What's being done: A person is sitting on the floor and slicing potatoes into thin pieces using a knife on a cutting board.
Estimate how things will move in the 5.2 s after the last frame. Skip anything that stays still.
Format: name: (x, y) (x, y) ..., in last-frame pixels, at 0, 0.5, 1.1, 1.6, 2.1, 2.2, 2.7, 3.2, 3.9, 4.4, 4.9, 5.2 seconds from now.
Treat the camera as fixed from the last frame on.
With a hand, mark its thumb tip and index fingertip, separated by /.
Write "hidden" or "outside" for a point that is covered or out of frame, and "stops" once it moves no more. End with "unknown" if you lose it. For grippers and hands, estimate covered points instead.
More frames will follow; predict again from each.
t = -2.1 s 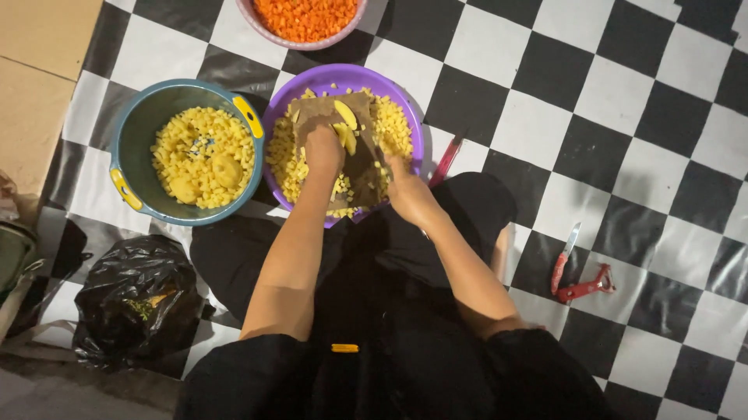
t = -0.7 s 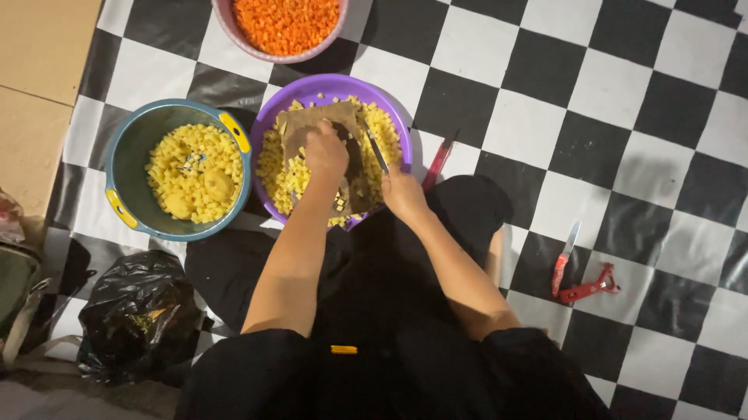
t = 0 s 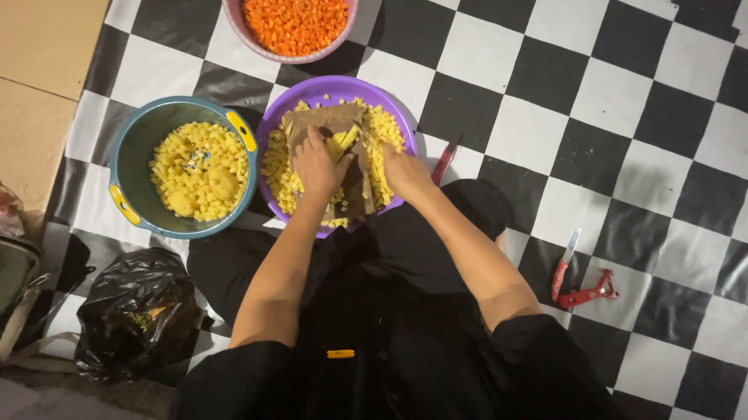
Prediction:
large kitchen knife: (380, 145) (364, 155) (365, 145) (360, 148) (358, 154) (355, 149) (353, 154) (350, 155) (347, 153) (348, 155) (344, 157) (342, 157)
left hand: (353, 160)/(310, 128) (348, 156)/(319, 140) (344, 155)/(324, 134) (343, 158)/(323, 138) (342, 160)/(324, 140) (343, 160)/(325, 141) (342, 161)/(324, 141) (344, 162)/(324, 140) (340, 161)/(316, 142) stops
right hand: (388, 162)/(390, 160) (381, 174)/(381, 165) (382, 173)/(381, 162) (376, 168)/(375, 163) (376, 179)/(378, 178) (369, 175)/(373, 173) (368, 178)/(372, 177) (368, 177)/(371, 178) (364, 177)/(369, 176) (363, 173)/(364, 171) (366, 180)/(365, 179) (360, 177)/(363, 175)

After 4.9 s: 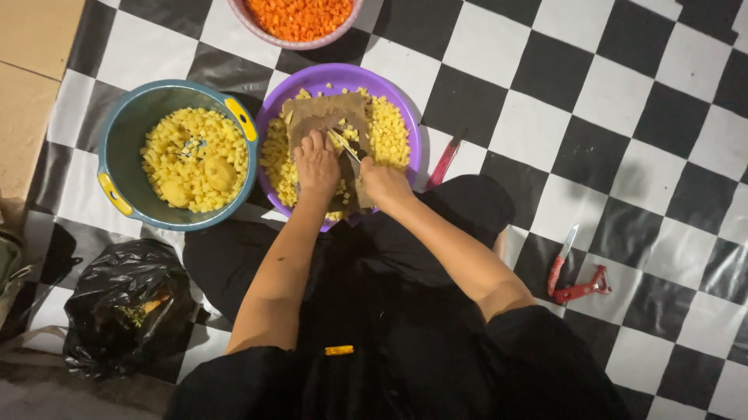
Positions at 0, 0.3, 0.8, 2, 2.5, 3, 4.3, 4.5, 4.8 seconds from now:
large kitchen knife: (349, 149) (347, 149) (348, 152) (342, 149) (344, 154) (344, 153) (340, 158) (339, 155) (351, 168)
left hand: (336, 151)/(322, 133) (337, 153)/(319, 132) (338, 155)/(317, 135) (330, 149)/(318, 141) (326, 148)/(314, 140) (323, 146)/(315, 147) (319, 146)/(310, 145) (317, 144)/(311, 149) (327, 156)/(317, 149)
right hand: (371, 174)/(370, 172) (365, 170)/(367, 168) (369, 176)/(369, 175) (360, 172)/(361, 171) (363, 181)/(365, 177) (364, 181)/(365, 177) (358, 176)/(359, 178) (357, 174)/(359, 171) (372, 199)/(375, 189)

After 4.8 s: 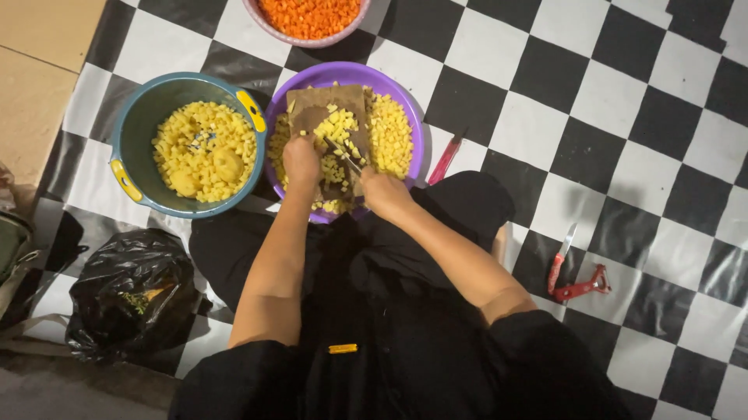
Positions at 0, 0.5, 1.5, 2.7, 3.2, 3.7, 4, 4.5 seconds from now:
large kitchen knife: (348, 161) (339, 156) (354, 171) (350, 172) (347, 164) (345, 165) (359, 179) (358, 145)
bunch of cut potato pieces: (335, 128) (335, 126) (334, 131) (333, 129) (334, 129) (334, 129) (336, 131) (334, 147)
left hand: (324, 150)/(315, 143) (318, 143)/(311, 147) (310, 147)/(310, 145) (324, 151)/(323, 153) (326, 152)/(322, 154) (325, 152)/(322, 157) (324, 143)/(313, 122) (306, 141)/(311, 131)
right hand: (369, 192)/(372, 183) (354, 178)/(357, 169) (377, 195)/(378, 192) (370, 196)/(370, 196) (366, 186)/(366, 186) (364, 190)/(365, 188) (375, 200)/(381, 200) (370, 166)/(374, 167)

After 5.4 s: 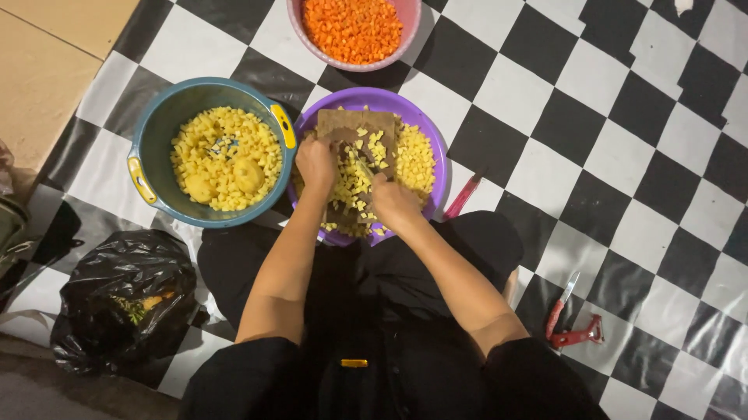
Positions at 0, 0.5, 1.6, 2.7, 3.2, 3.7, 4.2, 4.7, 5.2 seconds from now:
large kitchen knife: (366, 171) (365, 173) (384, 186) (374, 143) (252, 98) (255, 114) (268, 123) (416, 146) (417, 154)
wooden cutting board: (353, 168) (353, 168) (353, 168) (309, 135) (219, 119) (215, 144) (221, 149) (353, 154) (367, 157)
bunch of cut potato pieces: (354, 175) (353, 175) (352, 166) (304, 150) (207, 145) hidden hidden hidden hidden
left hand: (336, 148)/(329, 150) (332, 141)/(331, 153) (328, 160)/(332, 130) (252, 117)/(258, 106) (203, 129)/(193, 112) (205, 141)/(203, 139) (205, 108)/(189, 92) (231, 150)/(212, 131) (191, 120)/(190, 121)
right hand: (378, 194)/(382, 190) (380, 187)/(379, 194) (387, 205)/(390, 212) (353, 170)/(365, 167) (256, 144)/(274, 139) (256, 164)/(270, 161) (261, 176)/(271, 167) (392, 171)/(401, 173) (402, 174)/(412, 183)

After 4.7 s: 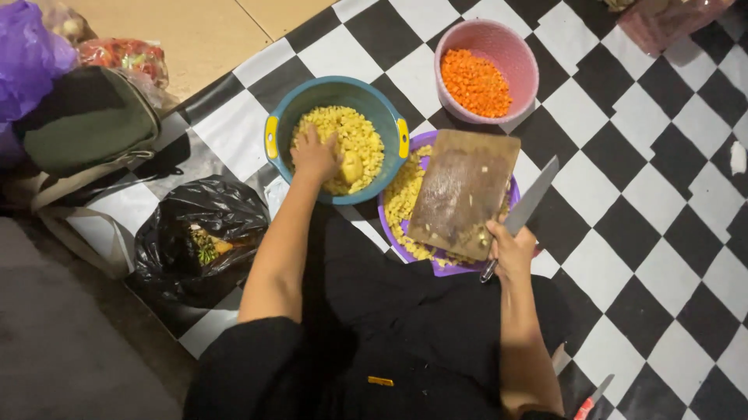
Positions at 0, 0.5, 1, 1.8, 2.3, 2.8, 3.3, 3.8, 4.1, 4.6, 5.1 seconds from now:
large kitchen knife: (524, 208) (509, 219) (502, 215) (498, 216) (493, 220) (490, 220) (487, 216) (484, 216) stops
wooden cutting board: (463, 194) (463, 205) (459, 202) (457, 202) (455, 206) (453, 211) (451, 209) (451, 208) (450, 209) stops
left hand: (344, 156)/(335, 136) (330, 120)/(328, 121) (344, 120)/(340, 125) (342, 109)/(351, 96) (321, 136)/(322, 138) (343, 134)/(345, 135) (365, 141)/(369, 144) (354, 134)/(357, 127) (305, 148)/(294, 142) (317, 128)/(318, 130) (320, 125)/(323, 122)
right hand: (492, 221)/(498, 226) (488, 231)/(495, 243) (481, 230)/(489, 240) (482, 230)/(487, 238) (477, 236)/(483, 245) (475, 236)/(482, 246) (473, 235)/(480, 244) (473, 233)/(478, 243) stops

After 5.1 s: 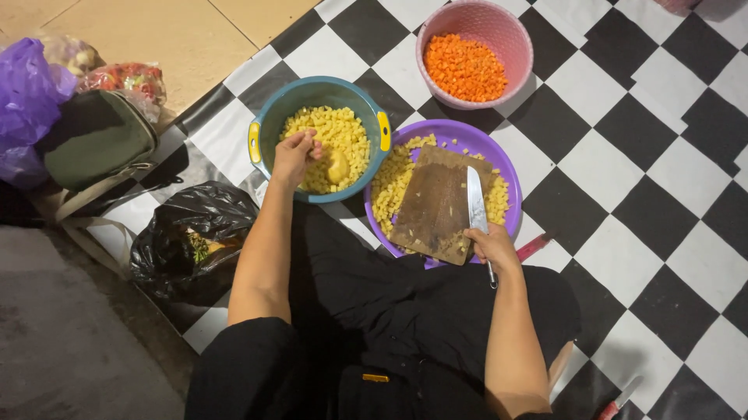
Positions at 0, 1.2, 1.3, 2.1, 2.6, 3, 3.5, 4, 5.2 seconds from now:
large kitchen knife: (477, 211) (482, 209) (473, 211) (435, 236) (431, 281) (444, 258) (494, 234) (460, 219) (469, 220)
whole peeled potato: (337, 168) (346, 169) (347, 158) (366, 146) (346, 135) (347, 138) (420, 177) (448, 210) (471, 216)
left hand: (308, 133)/(312, 131) (342, 187)/(342, 155) (345, 174)/(336, 144) (358, 129)/(357, 134) (354, 128)/(326, 116) (351, 118)/(330, 119) (420, 176)/(399, 148) (448, 222)/(426, 188) (450, 237)/(450, 199)
right hand: (467, 230)/(473, 239) (466, 228)/(472, 235) (460, 231)/(465, 237) (433, 259)/(429, 267) (427, 310)/(424, 317) (442, 289)/(433, 290) (468, 247)/(490, 238) (456, 249)/(470, 233) (473, 257)/(471, 252)

